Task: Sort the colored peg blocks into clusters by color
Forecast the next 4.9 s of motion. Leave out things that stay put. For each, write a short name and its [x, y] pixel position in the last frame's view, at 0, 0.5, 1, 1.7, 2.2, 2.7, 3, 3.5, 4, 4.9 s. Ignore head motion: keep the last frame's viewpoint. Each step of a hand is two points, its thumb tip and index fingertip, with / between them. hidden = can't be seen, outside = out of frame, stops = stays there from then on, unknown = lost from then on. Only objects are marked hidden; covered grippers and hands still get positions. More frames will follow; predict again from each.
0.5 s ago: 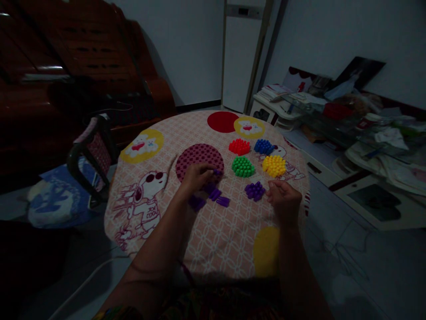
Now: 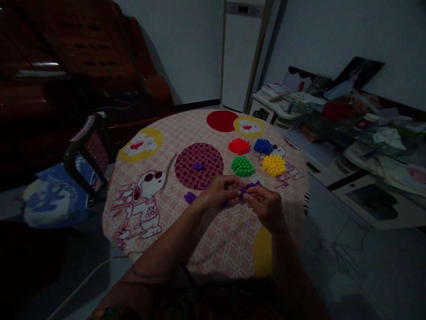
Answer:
purple peg block: [243, 189] [266, 193] [260, 199] [259, 199] hidden hidden hidden hidden hidden hidden
purple peg block: [210, 190] [210, 190] [210, 190] [210, 190] [210, 190] [211, 187] [209, 182] [256, 198] [256, 199] hidden
left hand: [245, 194]/[245, 188] [227, 176]/[228, 174] [223, 173]/[223, 172] [222, 173]/[222, 172] [213, 169]/[213, 168] [207, 191]/[214, 184] [213, 185]/[215, 180] [253, 201]/[256, 200] [254, 202]/[255, 197] [198, 206]/[206, 196]
right hand: [245, 195]/[245, 196] [270, 190]/[272, 196] [263, 194]/[266, 200] [259, 203]/[262, 199] [261, 195]/[265, 194] [270, 191]/[268, 194] [261, 196]/[259, 199] [268, 194]/[266, 197] [268, 194]/[267, 198] [272, 191]/[269, 196]

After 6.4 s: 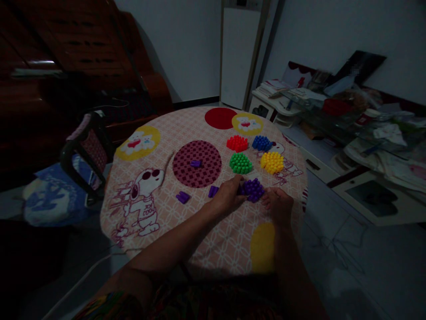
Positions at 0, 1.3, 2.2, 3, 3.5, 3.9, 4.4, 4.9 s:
purple peg block: [196, 164] [200, 165] [246, 189] [243, 190] hidden hidden hidden hidden
purple peg block: [213, 191] [213, 191] [213, 191] [213, 191] [214, 191] [214, 192] [218, 187] [252, 197]
left hand: [244, 198]/[245, 183] [208, 168]/[207, 167] [244, 200]/[244, 195] [243, 203]/[242, 193] [228, 192]/[226, 185] [214, 197]/[219, 194] [216, 190]/[222, 184] [249, 204]/[254, 204]

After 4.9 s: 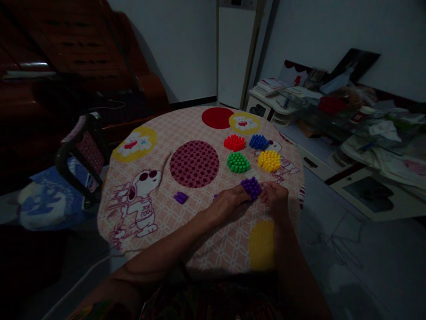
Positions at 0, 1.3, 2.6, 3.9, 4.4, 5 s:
purple peg block: [216, 197] [221, 197] [238, 189] hidden hidden hidden
purple peg block: [180, 197] [180, 197] [180, 197] [192, 187] [237, 180] hidden
left hand: [247, 203]/[252, 203] [221, 201]/[221, 197] [233, 196]/[239, 188] [194, 192]/[194, 191] [234, 180]/[237, 179] [230, 171]/[231, 175]

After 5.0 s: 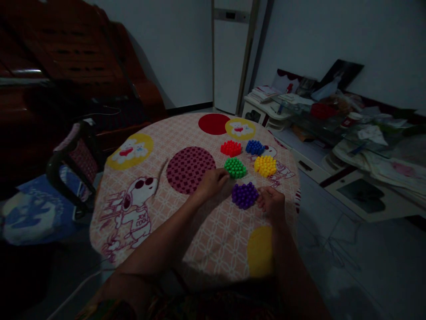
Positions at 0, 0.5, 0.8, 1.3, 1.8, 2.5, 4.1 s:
cluster of purple peg blocks: [245, 196] [245, 196] [245, 196] [245, 196] [245, 196] [200, 176] hidden
cluster of yellow peg blocks: [266, 165] [266, 165] [266, 165] [266, 165] [266, 165] [266, 165] [195, 169]
left hand: [227, 177]/[228, 181] [206, 174]/[208, 176] [205, 173]/[208, 176] [205, 173]/[208, 175] [205, 173]/[208, 175] [194, 166]/[198, 166] [192, 173]/[183, 161]
right hand: [261, 189]/[258, 193] [265, 187]/[262, 190] [264, 187]/[260, 190] [263, 188]/[259, 192] [263, 188]/[259, 192] [209, 175]/[207, 167] [253, 138]/[253, 144]

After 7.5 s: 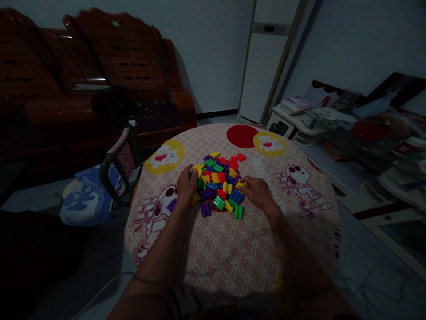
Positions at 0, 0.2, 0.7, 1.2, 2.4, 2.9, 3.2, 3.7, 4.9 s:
blue peg block: [237, 196] [235, 197] [259, 160] [258, 161] [255, 161] [255, 161] [255, 161] [255, 161] [253, 166]
blue peg block: hidden hidden hidden [232, 169] [231, 168] [269, 165] [266, 166] [264, 163] [259, 164]
left hand: [196, 171]/[193, 165] [192, 161]/[189, 155] [197, 164]/[197, 161] [204, 162]/[204, 158] [213, 168]/[213, 166] stops
right hand: [238, 187]/[237, 184] [233, 204]/[231, 194] [260, 158]/[262, 158] [261, 161]/[261, 159] [233, 172]/[234, 170] [265, 167]/[264, 162] [262, 169]/[261, 160] [259, 167]/[260, 152] [257, 167]/[254, 162]

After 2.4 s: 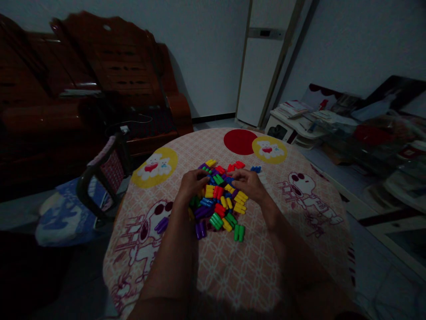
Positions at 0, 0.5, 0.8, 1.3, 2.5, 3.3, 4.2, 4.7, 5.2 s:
blue peg block: [229, 180] [271, 173] [267, 174] [264, 171] [260, 172] stops
left hand: [209, 179]/[209, 176] [209, 179]/[209, 176] [209, 178]/[209, 176] [209, 178]/[209, 176] [209, 178]/[209, 176] [209, 178]/[209, 176] [209, 178]/[209, 175] [199, 172]/[201, 170] [201, 175]/[203, 171]
right hand: [232, 184]/[233, 182] [267, 176]/[265, 170] [263, 178]/[262, 168] [260, 175]/[261, 159] [257, 175]/[254, 170] [257, 173]/[254, 169] [255, 172]/[254, 163] unknown

